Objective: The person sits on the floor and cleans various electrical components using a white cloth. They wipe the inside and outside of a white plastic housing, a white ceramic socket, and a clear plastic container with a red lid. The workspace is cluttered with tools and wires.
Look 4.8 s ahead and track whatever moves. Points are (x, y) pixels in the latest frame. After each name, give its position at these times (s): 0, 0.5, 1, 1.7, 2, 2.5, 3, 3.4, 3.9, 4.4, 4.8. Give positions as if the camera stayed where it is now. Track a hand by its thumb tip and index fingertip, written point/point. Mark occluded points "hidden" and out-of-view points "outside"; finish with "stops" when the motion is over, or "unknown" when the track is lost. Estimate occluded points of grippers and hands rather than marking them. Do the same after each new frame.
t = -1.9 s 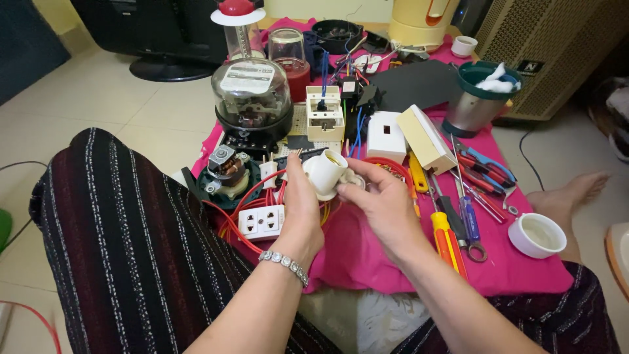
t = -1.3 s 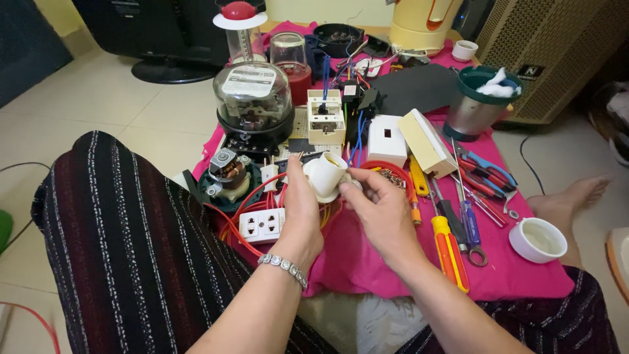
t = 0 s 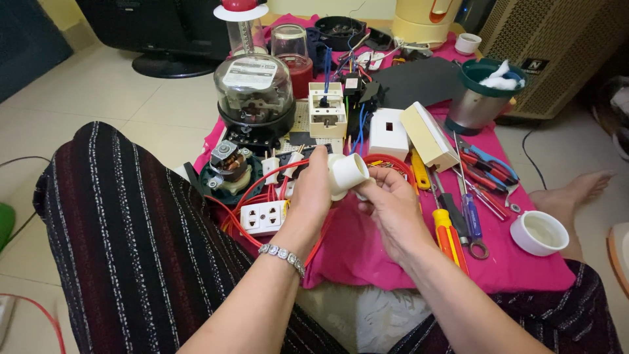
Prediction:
white lamp socket with yellow wires: (343, 174) (341, 174) (342, 174) (341, 174) (340, 174) (338, 171) (342, 174) (329, 167) (327, 164) (326, 162) (328, 157)
small white cleaning cloth: (365, 191) (362, 189) (360, 191) (359, 192) (358, 192) (355, 191) (362, 190) (341, 191) (339, 188) (335, 191) (337, 178)
left hand: (338, 139)/(338, 166) (326, 139)/(336, 164) (321, 141)/(331, 167) (321, 139)/(333, 166) (320, 137)/(332, 166) (320, 134)/(328, 164) (331, 139)/(334, 169) (307, 130)/(322, 157) (304, 127)/(320, 154) (300, 129)/(320, 153) (307, 132)/(326, 152)
right hand: (350, 182)/(360, 173) (350, 183)/(357, 173) (349, 183)/(356, 175) (349, 185)/(356, 177) (347, 185)/(354, 176) (346, 182)/(353, 175) (352, 185)/(359, 176) (326, 195)/(331, 190) (330, 193)/(334, 187) (326, 195)/(324, 187) (328, 184)/(329, 172)

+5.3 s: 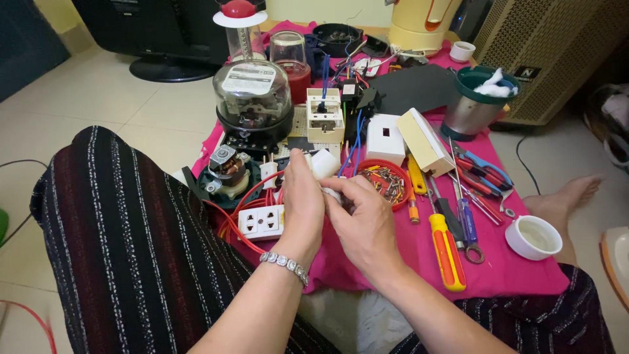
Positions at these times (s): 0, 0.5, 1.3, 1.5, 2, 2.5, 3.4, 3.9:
small white cleaning cloth: (333, 196) (333, 197) (335, 194) (338, 183) (341, 183) (336, 193) (343, 176) (345, 176)
left hand: (299, 139)/(309, 155) (299, 140)/(312, 158) (302, 142)/(311, 160) (306, 148)/(315, 162) (313, 151)/(316, 160) (302, 147)/(306, 162) (325, 165)/(331, 164) (322, 154)/(328, 160)
right hand: (323, 198)/(318, 186) (324, 201)/(320, 190) (326, 197)/(322, 187) (330, 189)/(328, 179) (333, 189)/(330, 179) (325, 197)/(320, 185) (338, 177)/(341, 164) (334, 179)/(338, 163)

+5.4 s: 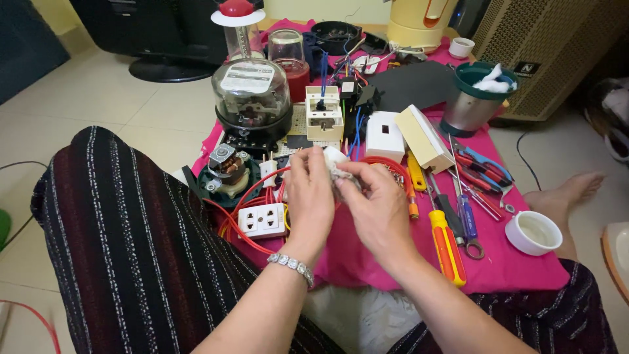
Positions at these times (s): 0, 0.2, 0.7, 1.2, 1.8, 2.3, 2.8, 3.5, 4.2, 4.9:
white lamp socket with yellow wires: (333, 159) (337, 168) (340, 173) (339, 174) (338, 165) (357, 176) (356, 172) (352, 170) (380, 184) (379, 183)
small white cleaning cloth: (343, 173) (347, 166) (346, 165) (345, 164) (359, 162) (379, 169) (379, 166) (377, 169) (390, 156) (389, 156)
left hand: (319, 146)/(319, 152) (331, 152)/(329, 156) (330, 155)/(329, 156) (331, 152)/(329, 156) (351, 156)/(339, 149) (374, 192)/(349, 131) (375, 191)/(346, 127) (371, 192)/(344, 130) (388, 217)/(388, 137) (392, 215)/(390, 136)
right hand: (341, 187)/(337, 169) (344, 179)/(341, 162) (345, 176)/(341, 160) (343, 180)/(341, 163) (359, 174)/(354, 158) (377, 171)/(374, 159) (375, 166)/(373, 157) (379, 167)/(380, 158) (395, 156)/(387, 165) (391, 154)/(385, 168)

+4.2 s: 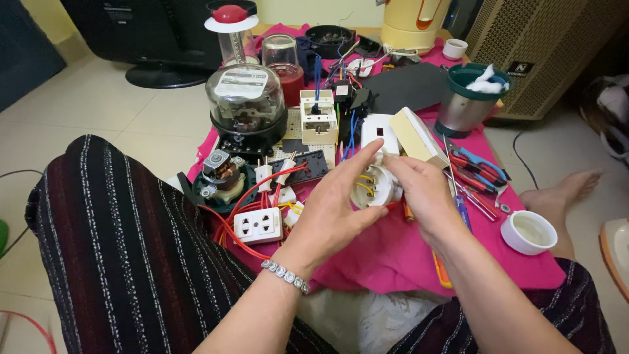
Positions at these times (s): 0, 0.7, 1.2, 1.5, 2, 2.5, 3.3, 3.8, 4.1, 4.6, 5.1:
white lamp socket with yellow wires: (374, 187) (374, 185) (363, 177) (347, 172) (359, 178) (377, 190) (355, 181) (364, 183) (379, 188) (358, 177) (350, 174)
small white cleaning cloth: (385, 158) (384, 159) (376, 166) (366, 164) (376, 164) (382, 163) (372, 164) (371, 153) (371, 155) (370, 159) (364, 160)
left hand: (384, 219)/(381, 140) (388, 218)/(384, 139) (376, 202)/(360, 133) (365, 187)/(336, 129) (374, 198)/(350, 132) (386, 217)/(382, 142) (373, 196)/(346, 141) (381, 204)/(363, 141) (387, 214)/(379, 145) (372, 194)/(351, 136) (368, 188)/(340, 137)
right hand: (390, 158)/(382, 167) (386, 156)/(381, 171) (385, 158)/(380, 165) (377, 160)/(376, 169) (385, 155)/(380, 164) (388, 167)/(380, 178) (375, 164)/(376, 161) (382, 160)/(378, 166) (381, 158)/(378, 165) (382, 154)/(367, 151) (374, 172)/(365, 151)

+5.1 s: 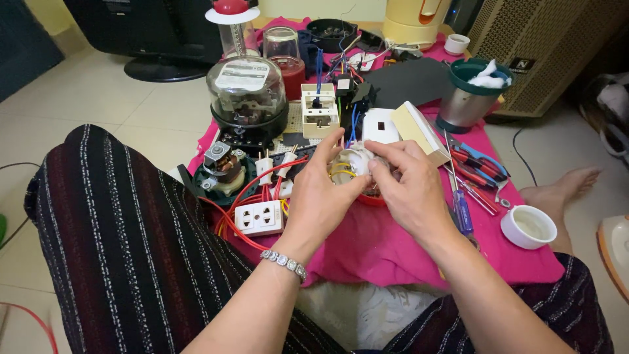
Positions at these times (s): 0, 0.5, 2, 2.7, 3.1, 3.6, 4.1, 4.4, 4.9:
white lamp socket with yellow wires: (351, 168) (354, 175) (359, 176) (367, 180) (351, 174) (348, 172) (367, 181) (352, 173) (353, 173)
small white cleaning cloth: (365, 154) (367, 169) (366, 164) (366, 164) (361, 166) (358, 166) (369, 166) (361, 166) (370, 164)
left hand: (369, 182)/(341, 130) (366, 192)/(348, 139) (373, 197)/(355, 143) (374, 199)/(357, 143) (368, 190)/(346, 140) (365, 186)/(341, 141) (375, 205)/(365, 145) (366, 191)/(344, 143) (371, 193)/(352, 143)
right hand: (375, 166)/(365, 145) (377, 183)/(366, 152) (370, 173)/(367, 152) (379, 165)/(370, 154) (370, 170)/(364, 156) (372, 170)/(365, 159) (383, 167)/(376, 157) (375, 173)/(367, 162) (377, 166)/(372, 157)

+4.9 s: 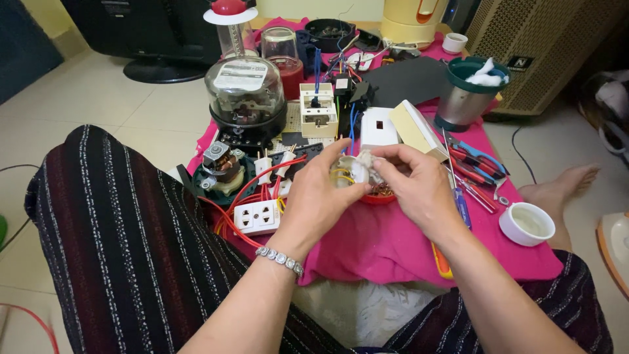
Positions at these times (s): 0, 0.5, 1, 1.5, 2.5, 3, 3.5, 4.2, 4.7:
white lamp socket with yellow wires: (351, 172) (356, 170) (344, 159) (344, 158) (321, 158) (247, 118) (259, 137) (278, 182) hidden
small white cleaning cloth: (368, 163) (375, 155) (363, 169) (361, 167) (319, 188) (342, 179) (338, 191) (347, 195) (363, 207)
left hand: (369, 191)/(350, 142) (371, 185)/(354, 153) (359, 168)/(333, 146) (327, 139)/(327, 151) (305, 130)/(320, 157) (267, 113)/(234, 119) (280, 136)/(247, 133) (293, 185)/(270, 173) (307, 206)/(295, 193)
right hand: (374, 165)/(369, 155) (387, 160)/(385, 149) (364, 176)/(362, 159) (363, 169)/(363, 156) (321, 194)/(323, 182) (348, 182)/(347, 175) (345, 193)/(342, 186) (353, 199)/(353, 192) (373, 209)/(365, 207)

